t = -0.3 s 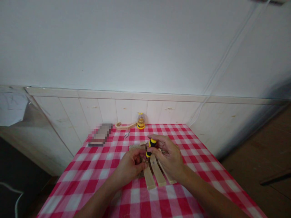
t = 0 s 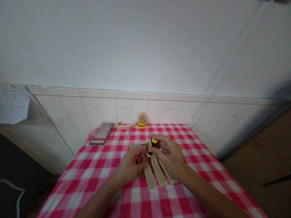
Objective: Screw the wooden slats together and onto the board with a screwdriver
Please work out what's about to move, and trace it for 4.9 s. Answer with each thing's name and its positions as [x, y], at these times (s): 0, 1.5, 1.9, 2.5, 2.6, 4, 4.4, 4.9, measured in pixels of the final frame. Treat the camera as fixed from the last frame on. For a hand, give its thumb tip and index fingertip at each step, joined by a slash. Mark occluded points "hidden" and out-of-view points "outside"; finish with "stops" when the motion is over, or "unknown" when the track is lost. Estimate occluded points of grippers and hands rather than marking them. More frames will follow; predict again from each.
right hand: [150, 147]/[151, 136] [153, 149]/[148, 140] [151, 149]/[147, 141] [151, 149]/[149, 141] [149, 150]/[147, 143] [150, 153]/[147, 143] [152, 153]/[148, 142] [151, 150]/[147, 140]

